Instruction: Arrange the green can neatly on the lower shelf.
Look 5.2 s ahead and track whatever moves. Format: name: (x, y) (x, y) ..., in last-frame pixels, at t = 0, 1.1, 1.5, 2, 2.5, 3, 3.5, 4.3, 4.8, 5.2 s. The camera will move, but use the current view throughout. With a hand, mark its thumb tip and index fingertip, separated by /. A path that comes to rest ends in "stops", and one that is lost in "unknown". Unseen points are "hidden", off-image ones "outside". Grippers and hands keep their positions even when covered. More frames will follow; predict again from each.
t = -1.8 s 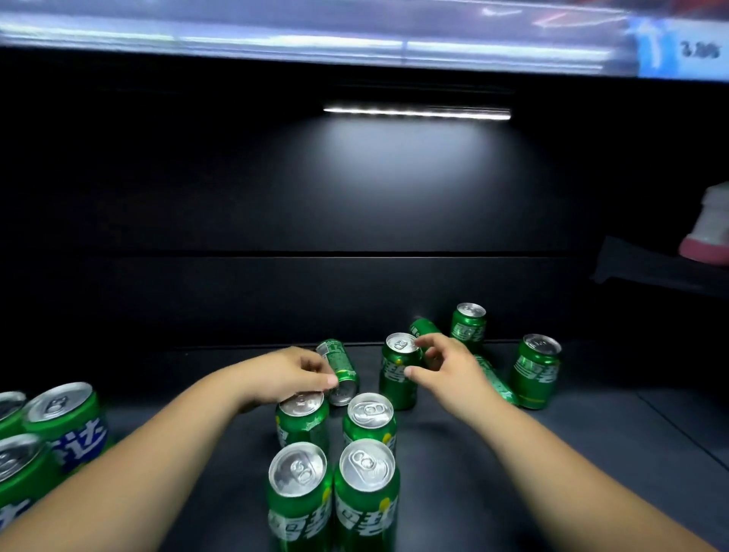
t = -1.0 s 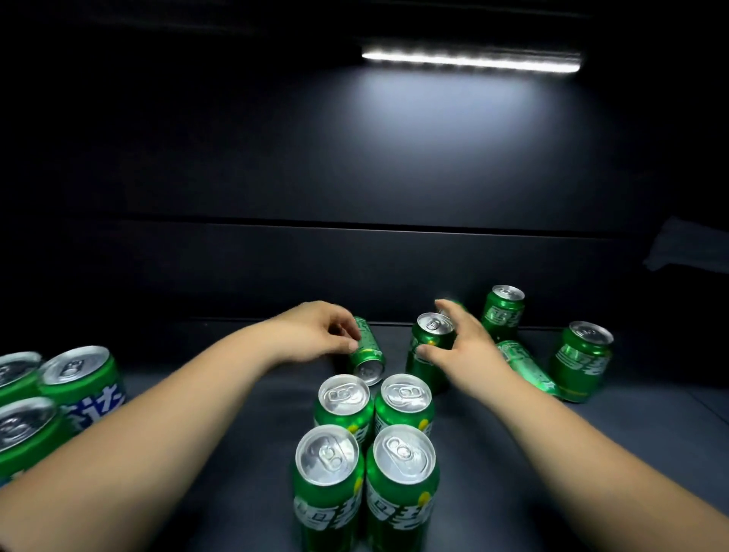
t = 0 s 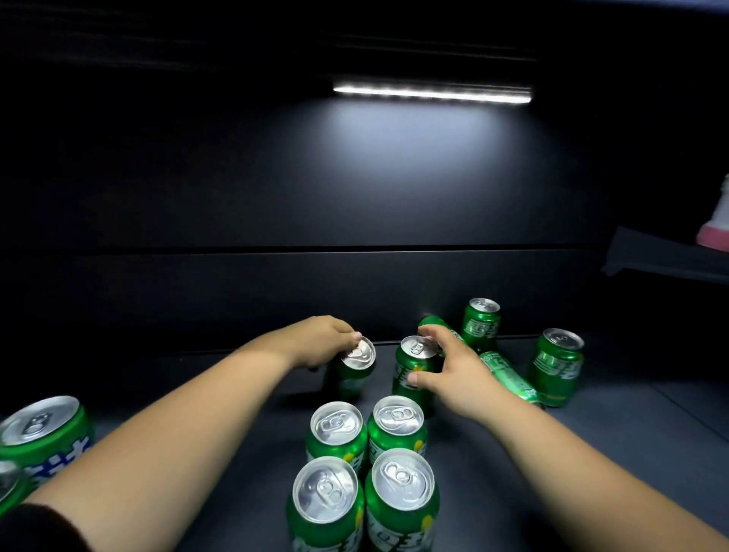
green Sprite can: (353, 368) (482, 387) (525, 526) (518, 538) outside outside outside hidden hidden hidden
green Sprite can: (415, 372) (540, 384) (562, 493) (574, 521) (563, 519) (553, 524) (529, 516) (509, 513) (470, 516) (459, 507)
left hand: (360, 334)/(351, 351) (459, 380)/(480, 327) (504, 528)/(533, 458) (491, 515)/(492, 451) (551, 533)/(497, 453) (455, 517)/(424, 470) (441, 503)/(418, 442) (432, 550)/(414, 445) outside/(447, 449) (491, 496)/(466, 426)
right hand: (408, 380)/(417, 330) (530, 366)/(532, 309) (563, 477)/(544, 420) (581, 516)/(530, 432) (563, 504)/(528, 450) (549, 506)/(530, 462) (535, 488)/(526, 466) (510, 497)/(481, 447) (480, 501)/(469, 467) (510, 478)/(502, 430)

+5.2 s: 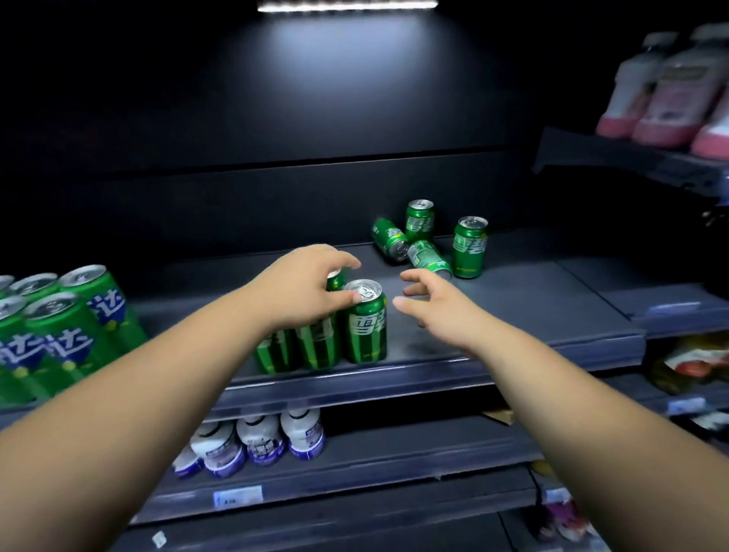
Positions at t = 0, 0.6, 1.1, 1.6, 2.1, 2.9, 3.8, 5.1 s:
green Sprite can: (419, 220) (419, 220) (423, 217) (424, 199) (367, 264) (370, 278) stops
green Sprite can: (469, 247) (469, 247) (467, 247) (477, 218) (420, 277) (407, 320) stops
green Sprite can: (428, 259) (428, 259) (428, 259) (428, 259) (428, 259) (428, 259) (431, 262) (444, 255)
left hand: (362, 296)/(359, 265) (412, 241)/(414, 219) (426, 220)/(419, 195) (429, 198)/(424, 170) (374, 266)/(376, 243) (371, 255)/(377, 267) (389, 242)/(388, 231) (391, 263)/(412, 245)
right hand: (392, 299)/(397, 276) (471, 254)/(481, 228) (461, 238)/(463, 210) (469, 208)/(479, 177) (417, 268)/(417, 232) (408, 318)/(405, 287) (424, 275)/(440, 253) (447, 245)/(461, 232)

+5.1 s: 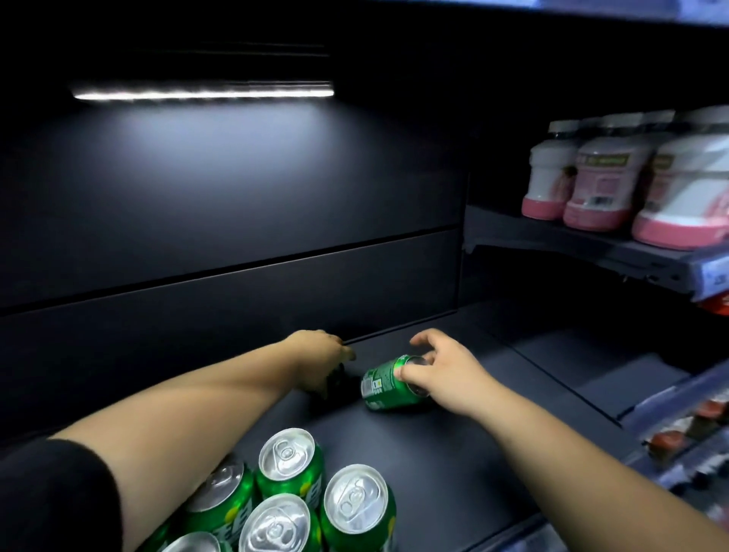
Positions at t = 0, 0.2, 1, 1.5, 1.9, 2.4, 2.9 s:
green Sprite can: (327, 376) (314, 378) (329, 399) (339, 428) (357, 449) (364, 463) (374, 462)
green Sprite can: (394, 384) (410, 391) (426, 402) (425, 415) (434, 442) (436, 449) (434, 467)
left hand: (325, 394)/(348, 361) (330, 372)/(344, 355) (329, 393)/(342, 359) (346, 419)/(346, 386) (373, 437)/(358, 411) (353, 416)/(359, 419) (359, 450)/(360, 410)
right hand: (396, 372)/(408, 347) (401, 363)/(411, 337) (414, 395)/(407, 364) (428, 404)/(400, 375) (435, 436)/(389, 370) (433, 442)/(399, 380) (428, 465)/(402, 418)

